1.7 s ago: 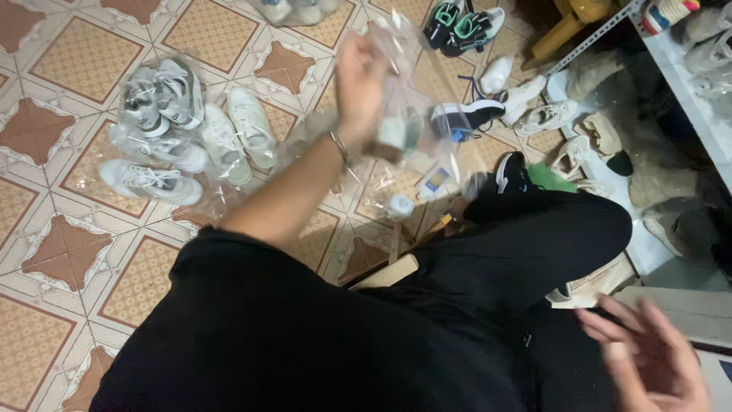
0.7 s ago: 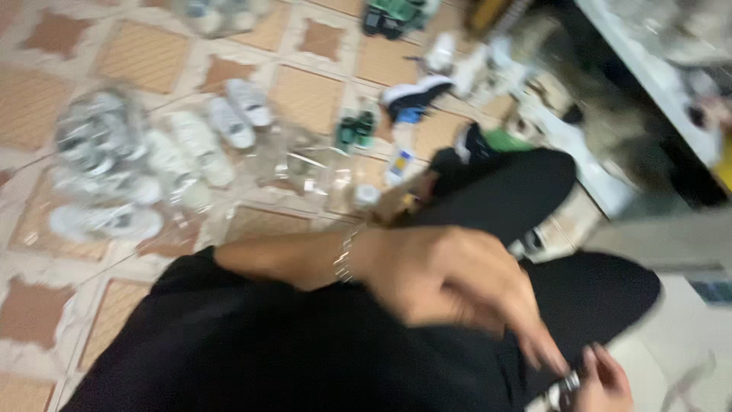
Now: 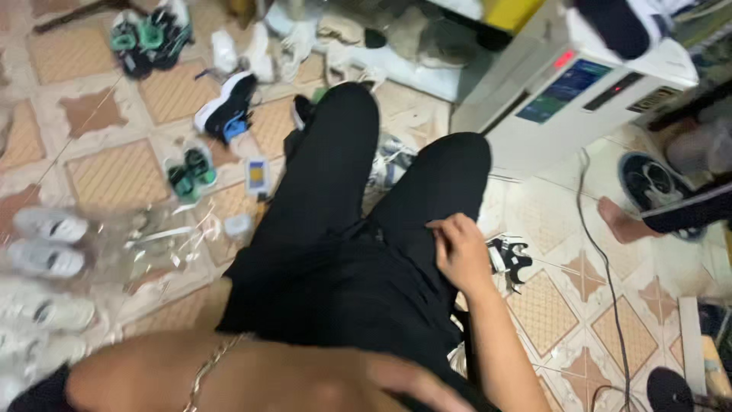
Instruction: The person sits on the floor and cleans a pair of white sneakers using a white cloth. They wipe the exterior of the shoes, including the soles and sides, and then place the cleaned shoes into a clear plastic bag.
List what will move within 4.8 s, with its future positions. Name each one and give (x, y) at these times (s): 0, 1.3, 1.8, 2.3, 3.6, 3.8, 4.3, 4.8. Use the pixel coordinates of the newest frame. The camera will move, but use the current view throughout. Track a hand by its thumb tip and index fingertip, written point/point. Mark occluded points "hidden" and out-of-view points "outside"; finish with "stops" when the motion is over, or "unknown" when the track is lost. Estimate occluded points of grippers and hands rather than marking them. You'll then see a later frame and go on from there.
white sneaker with brown trim: (371, 76) (371, 76) (371, 76) (370, 89) (405, 193) stops
white sneaker with brown trim: (340, 66) (340, 66) (333, 65) (346, 76) (392, 141) stops
green plastic bag: (319, 95) (366, 97) (354, 120) (354, 120) (342, 107) (338, 92) stops
small bag of white cotton wool: hidden (352, 145) (352, 145) (352, 145) (358, 145) (371, 138) (405, 46) (392, 69)
left hand: outside (358, 74)/(362, 73) (343, 102)/(354, 82) (371, 103)/(369, 91) (357, 137)/(356, 138) (368, 122)/(375, 122) (407, 19)/(406, 15) (396, 4)/(387, 44)
right hand: (438, 236)/(427, 230) (427, 150)/(441, 145) unknown

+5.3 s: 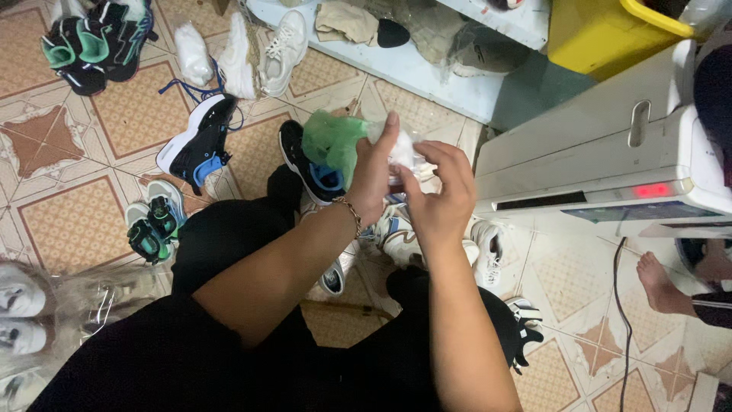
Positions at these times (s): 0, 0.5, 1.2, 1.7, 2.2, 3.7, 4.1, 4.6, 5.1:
small bag of white cotton wool: (399, 151) (392, 140) (385, 128) (384, 118) (271, 70) (251, 147) stops
small piece of white cotton: hidden hidden hidden hidden (479, 152) (367, 177) (328, 208) (341, 233) (350, 233)
white plastic bottle with colorful label: hidden hidden hidden hidden hidden (207, 266) (191, 205) (233, 223) (238, 226)
left hand: (404, 110)/(390, 138) (410, 115)/(386, 129) (396, 99)/(370, 111) (381, 85)/(353, 95) (259, 33)/(225, 58) (227, 268)/(199, 257) (220, 206)/(168, 185) (299, 219)/(293, 217) (317, 235)/(326, 229)
right hand: (400, 164)/(414, 150) (408, 164)/(419, 170) (409, 162)/(418, 167) (413, 165)/(416, 170) (495, 161)/(497, 171) (367, 168)/(374, 156) (326, 211)/(326, 201) (333, 245)/(369, 191) (341, 250)/(373, 191)

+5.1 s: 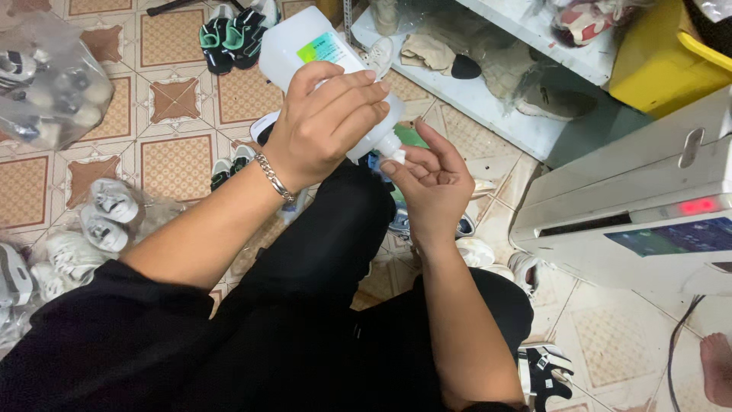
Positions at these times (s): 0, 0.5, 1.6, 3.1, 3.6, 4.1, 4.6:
white sneaker with brown trim: (474, 251) (474, 251) (474, 251) (489, 250) (446, 318) outside outside
small piece of white cotton: (396, 157) (390, 160) (383, 168) hidden hidden outside outside
white plastic bottle with colorful label: (329, 82) (324, 82) (328, 133) hidden hidden (160, 365) (160, 365)
left hand: (378, 104)/(384, 110) (376, 106)/(378, 115) (365, 134)/(353, 129) (282, 195)/(285, 191) (335, 293)/(340, 263) outside outside/(295, 407)
right hand: (386, 167)/(422, 127) (382, 169)/(416, 129) (369, 176)/(396, 138) (497, 253)/(495, 248) (504, 349)/(514, 340) outside outside

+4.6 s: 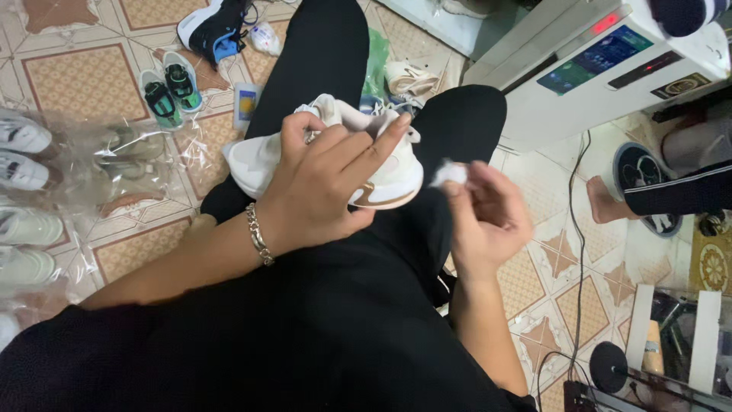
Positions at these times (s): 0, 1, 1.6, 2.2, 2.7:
small piece of white cotton: (450, 174) (402, 173) (405, 169) (398, 175) (392, 176)
left hand: (371, 196)/(403, 123) (377, 194)/(386, 113) (373, 190)/(395, 115) (383, 188)/(397, 117) (379, 187)/(400, 118)
right hand: (451, 183)/(477, 170) (406, 180)/(405, 176) (408, 175)/(404, 175) (399, 177)/(397, 181) (402, 177)/(397, 181)

